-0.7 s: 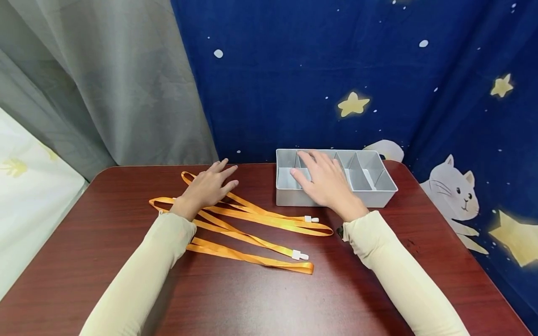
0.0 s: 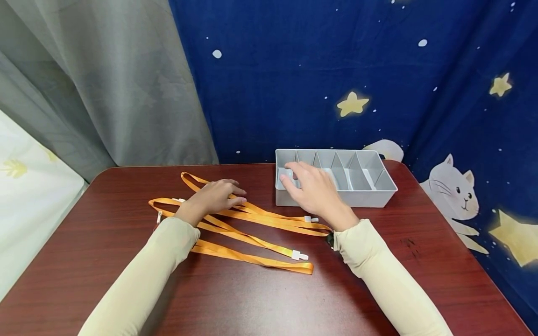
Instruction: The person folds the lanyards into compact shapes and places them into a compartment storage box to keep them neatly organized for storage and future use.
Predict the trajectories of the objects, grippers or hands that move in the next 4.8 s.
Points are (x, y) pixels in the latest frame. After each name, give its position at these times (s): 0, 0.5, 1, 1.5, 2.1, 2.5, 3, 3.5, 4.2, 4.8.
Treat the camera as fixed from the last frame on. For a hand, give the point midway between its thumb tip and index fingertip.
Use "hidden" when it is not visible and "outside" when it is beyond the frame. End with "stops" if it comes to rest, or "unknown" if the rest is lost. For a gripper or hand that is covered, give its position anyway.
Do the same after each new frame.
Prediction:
orange lanyard with white clip: (251, 207) (251, 207) (251, 207) (251, 207) (252, 210) (253, 209) (252, 209) (253, 207) (254, 203) (254, 197)
left hand: (240, 198) (242, 206) (242, 208) (241, 211) (242, 209) (241, 209) (240, 209) (240, 207) (241, 203) (240, 200)
right hand: (277, 172) (271, 181) (270, 184) (269, 191) (264, 199) (265, 211) (268, 215) (268, 215) (270, 209) (273, 200)

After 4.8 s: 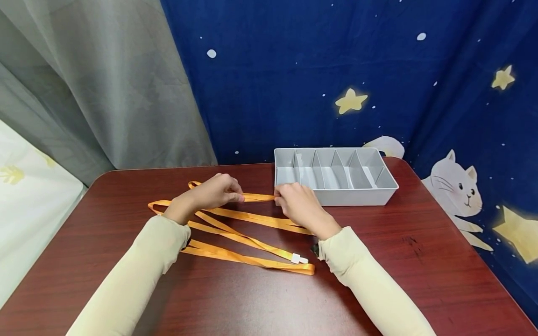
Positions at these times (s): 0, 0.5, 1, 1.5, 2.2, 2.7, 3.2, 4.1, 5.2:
orange lanyard with white clip: (252, 198) (252, 188) (252, 177) (248, 181) (246, 182) (242, 184) (243, 183) (253, 182) (255, 181)
left hand: (238, 201) (242, 193) (244, 181) (248, 167) (249, 161) (244, 160) (247, 156) (255, 153) (255, 151)
right hand: (272, 201) (268, 195) (264, 189) (262, 181) (264, 177) (266, 177) (259, 180) (253, 187) (245, 195)

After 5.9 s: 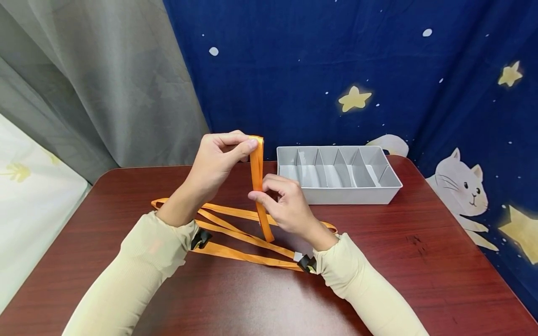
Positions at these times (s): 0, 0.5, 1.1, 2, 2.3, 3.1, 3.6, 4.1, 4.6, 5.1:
orange lanyard with white clip: (257, 181) (261, 182) (270, 185) (284, 193) (284, 192) (280, 184) (280, 184) (281, 184) (279, 183) (275, 170)
left hand: (253, 143) (245, 144) (252, 150) (272, 186) (281, 196) (280, 200) (279, 202) (280, 201) (277, 193) (271, 183)
right hand: (251, 200) (254, 200) (261, 194) (277, 176) (275, 175) (274, 174) (272, 172) (273, 171) (275, 174) (279, 171)

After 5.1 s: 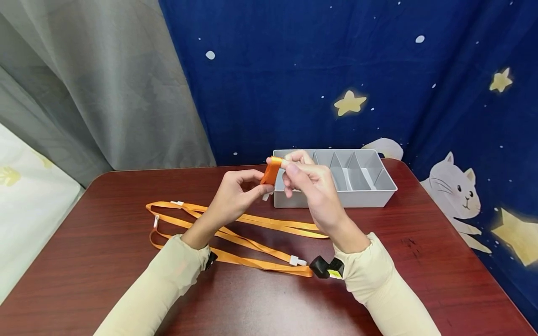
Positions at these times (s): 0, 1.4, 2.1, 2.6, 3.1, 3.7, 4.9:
orange lanyard with white clip: (272, 173) (267, 170) (265, 177) (264, 184) (263, 186) (262, 186) (260, 194)
left hand: (267, 186) (261, 178) (258, 178) (258, 183) (258, 185) (259, 192) (256, 199)
right hand: (275, 174) (278, 166) (254, 207) (254, 214) (256, 216) (255, 220) (257, 221)

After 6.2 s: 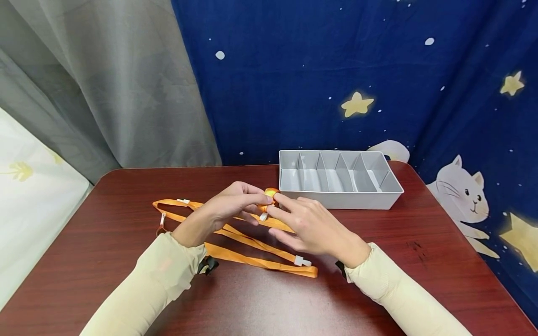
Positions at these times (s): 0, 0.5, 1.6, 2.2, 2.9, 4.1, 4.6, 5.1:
orange lanyard with white clip: (270, 198) (269, 197) (276, 199) (281, 199) (289, 187) (289, 174) (293, 174) (295, 178)
left hand: (268, 202) (267, 202) (274, 204) (278, 200) (285, 190) (284, 174) (288, 176) (287, 183)
right hand: (263, 223) (264, 224) (281, 195) (277, 190) (300, 178) (320, 188) stops

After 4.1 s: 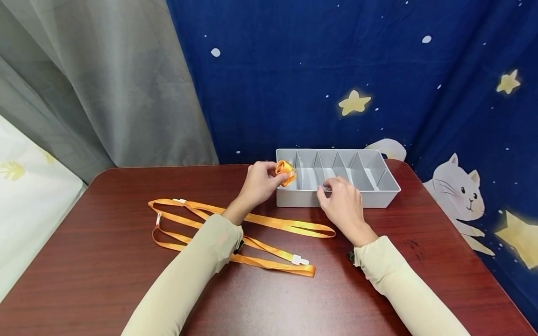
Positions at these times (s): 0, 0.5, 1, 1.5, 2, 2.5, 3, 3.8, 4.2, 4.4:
orange lanyard with white clip: (286, 173) (290, 173) (292, 177) (294, 178) (293, 183) stops
left hand: (281, 173) (286, 175) (284, 182) (289, 177) (286, 173) (264, 175) (256, 202) (253, 220) stops
right hand: (318, 187) (318, 189) (318, 189) (318, 188) (318, 188) (318, 188) (312, 185) (284, 224) stops

